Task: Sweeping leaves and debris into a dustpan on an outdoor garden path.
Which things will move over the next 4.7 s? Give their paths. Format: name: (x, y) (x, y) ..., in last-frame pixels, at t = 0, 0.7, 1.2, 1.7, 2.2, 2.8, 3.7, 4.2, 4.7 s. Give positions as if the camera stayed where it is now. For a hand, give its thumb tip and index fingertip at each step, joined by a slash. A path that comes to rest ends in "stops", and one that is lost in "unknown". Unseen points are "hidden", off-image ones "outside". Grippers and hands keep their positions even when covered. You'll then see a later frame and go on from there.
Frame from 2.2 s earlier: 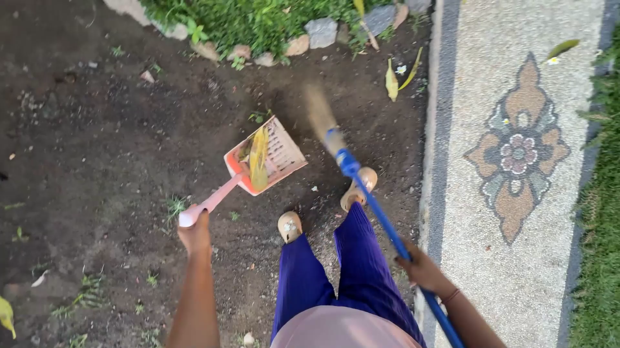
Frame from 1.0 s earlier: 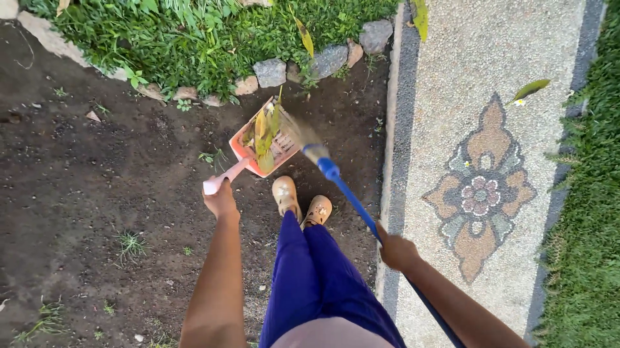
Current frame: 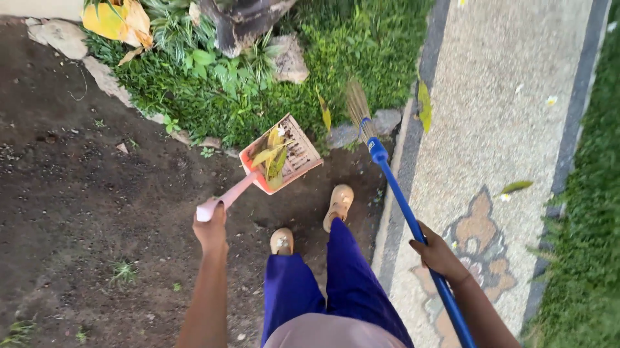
pink long-handled dustpan: (277, 158) (294, 112) (299, 108) (388, 70) (417, 54) (417, 53) (419, 62) (477, 87) (533, 122)
blue-handled straw broom: (397, 193) (377, 178) (362, 183) (497, 172) (496, 153) (473, 153) (437, 155) (535, 263) (529, 228)
narrow yellow leaf: (325, 114) (304, 115) hidden hidden hidden hidden hidden hidden hidden
broad yellow-green leaf: (424, 106) (424, 106) (424, 106) (424, 106) (415, 104) (358, 79) (360, 78) (398, 91) (428, 130)
olive green leaf: (517, 186) (517, 186) (517, 186) (517, 186) (517, 186) (517, 186) (517, 186) (517, 186) (490, 133)
left hand: (220, 203)/(216, 200) (264, 111)/(255, 114) (250, 125)/(241, 124) (332, 75)/(322, 72) (387, 52)/(375, 47) (384, 56)/(373, 50) (390, 57)/(381, 49) (432, 52)/(425, 42) (506, 97)/(496, 87)
right hand: (411, 243)/(412, 222) (402, 224)/(398, 204) (383, 231)/(384, 210) (489, 195)/(496, 190) (505, 192)/(503, 182) (472, 186)/(470, 176) (433, 185)/(432, 174) (517, 269)/(515, 272) (527, 264)/(531, 255)

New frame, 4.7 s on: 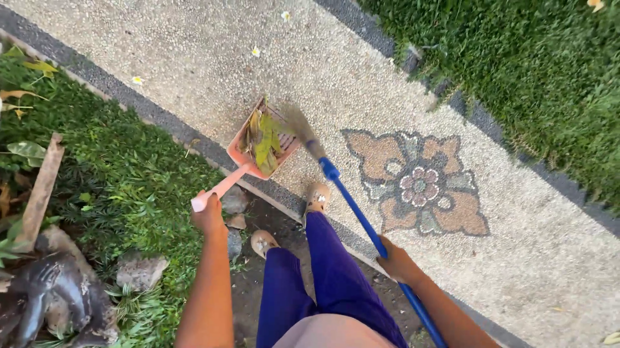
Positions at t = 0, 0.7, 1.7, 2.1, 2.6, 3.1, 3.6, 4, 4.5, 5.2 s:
pink long-handled dustpan: (261, 144) (235, 127) (188, 84) (172, 105) (137, 198) (132, 209) (126, 211) (87, 135) outside outside
blue-handled straw broom: (358, 213) (338, 150) (306, 88) (250, 58) (192, 58) (194, 129) (198, 164) (157, 73) outside outside
left hand: (213, 193)/(202, 189) (184, 183)/(177, 180) (175, 145)/(169, 148) (168, 183)/(165, 187) (149, 273)/(146, 274) (153, 270)/(150, 278) (147, 279)/(147, 283) (103, 242)/(104, 243) (9, 55)/(14, 64) outside
right hand: (378, 258)/(378, 235) (361, 203)/(369, 178) (344, 115)/(329, 92) (318, 79)/(304, 58) (218, 68)/(201, 50) (243, 131)/(224, 114) (245, 158)/(230, 141) (222, 84)/(220, 65) outside outside

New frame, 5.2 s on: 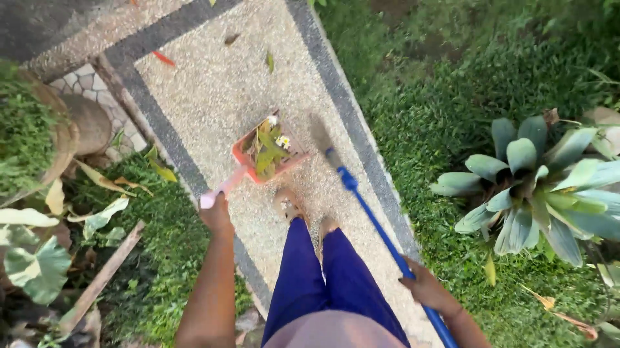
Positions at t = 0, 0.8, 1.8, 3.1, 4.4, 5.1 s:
pink long-handled dustpan: (265, 152) (208, 130) (156, 100) (93, 62) (82, 48) (91, 88)
blue-handled straw broom: (375, 222) (355, 105) (273, 79) outside outside outside
small red leaf: (164, 59) (164, 59) (164, 59) hidden hidden (129, 87)
left hand: (221, 192)/(212, 188) (186, 197)/(178, 198) (150, 163)/(144, 171) (107, 141)/(107, 150) (109, 104)/(109, 116) (141, 117)/(146, 128)
right hand: (395, 279)/(396, 256) (365, 130)/(362, 116) (320, 93)/(307, 79) outside outside outside

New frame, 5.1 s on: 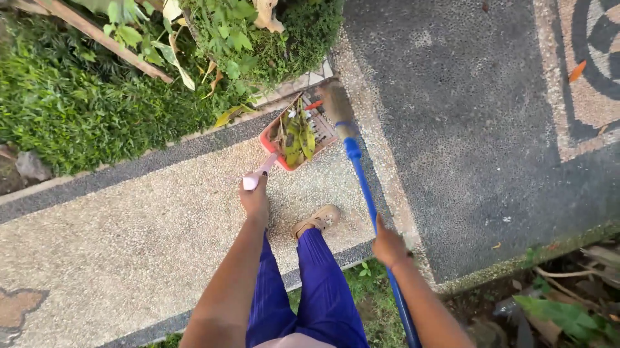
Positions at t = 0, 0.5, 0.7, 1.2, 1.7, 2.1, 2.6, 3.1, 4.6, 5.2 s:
pink long-handled dustpan: (294, 134) (280, 142) (279, 141) (273, 144) (251, 184) (213, 215) (176, 189) (173, 175) (177, 176) (181, 181)
blue-handled straw broom: (367, 193) (373, 215) (352, 224) (346, 197) (361, 221) (307, 197) (253, 128) (252, 131) (292, 168) (275, 143)
small red leaf: (314, 105) (300, 116) (298, 115) (293, 118) hidden hidden hidden hidden hidden hidden
left hand: (263, 176)/(255, 173) (252, 187)/(244, 180) (250, 187)/(241, 180) (254, 191)/(245, 184) (236, 222)/(227, 215) (209, 252)/(202, 249) (183, 231)/(177, 231) (187, 216)/(180, 216) (188, 225)/(181, 224) (190, 237)/(183, 238)
right hand: (376, 242)/(382, 211) (373, 264)/(381, 242) (361, 282)/(371, 253) (354, 243)/(362, 214) (401, 271)/(393, 240) (354, 239)/(341, 207) (266, 142)/(264, 125) (288, 170)/(284, 139) (342, 207)/(334, 177) (333, 173)/(315, 145)

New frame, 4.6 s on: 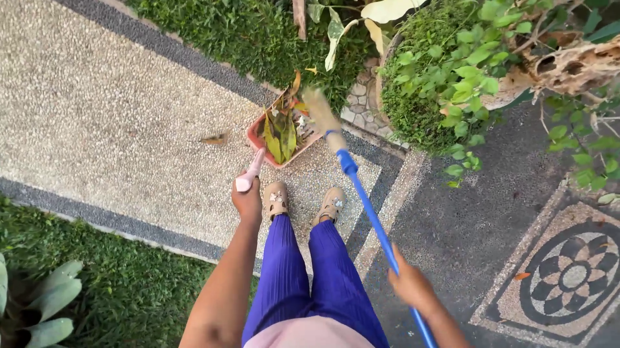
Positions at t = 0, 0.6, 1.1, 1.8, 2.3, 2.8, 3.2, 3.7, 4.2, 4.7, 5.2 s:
pink long-handled dustpan: (282, 133) (277, 138) (272, 138) (218, 188) (184, 201) (168, 197) (163, 202) (151, 207) (113, 238) (35, 195) outside
blue-handled straw broom: (368, 207) (381, 184) (348, 200) (352, 140) (308, 171) (280, 190) (259, 239) (277, 212) (263, 201) (192, 141) outside
left hand: (256, 178)/(247, 170) (245, 186)/(235, 181) (241, 188)/(231, 183) (197, 279)/(188, 275) (167, 277)/(159, 275) (160, 263)/(153, 261) (155, 263)/(149, 263) (141, 285)/(139, 282) (108, 293)/(110, 293) (28, 260)/(39, 262) outside
right hand: (389, 269)/(395, 242) (410, 246)/(411, 214) (378, 237)/(373, 210) (362, 168)/(354, 151) (340, 207)/(332, 179) (304, 217)/(297, 192) (297, 272)/(287, 244) (336, 259)/(323, 234) (315, 234)/(302, 211) (256, 150)/(236, 131) outside

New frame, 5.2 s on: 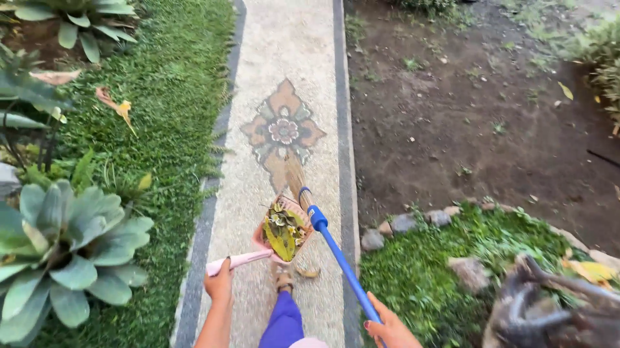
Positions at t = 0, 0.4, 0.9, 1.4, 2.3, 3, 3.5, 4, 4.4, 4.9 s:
pink long-handled dustpan: (282, 231) (285, 147) (285, 80) (278, 49) (287, 44) outside outside outside outside outside
blue-handled straw broom: (344, 263) (348, 179) (363, 85) (342, 57) (344, 36) (332, 6) outside outside outside outside
left hand: (228, 257)/(224, 259) (240, 158)/(235, 162) (254, 92)/(249, 94) (257, 61)/(251, 62) (270, 52)/(265, 54) (270, 10)/(265, 13) outside outside outside outside
right hand: (367, 328)/(367, 297) (363, 211)/(356, 210) (378, 100)/(370, 103) (348, 65)/(349, 69) (367, 32)/(362, 34) (362, 4)/(357, 3) outside outside outside outside

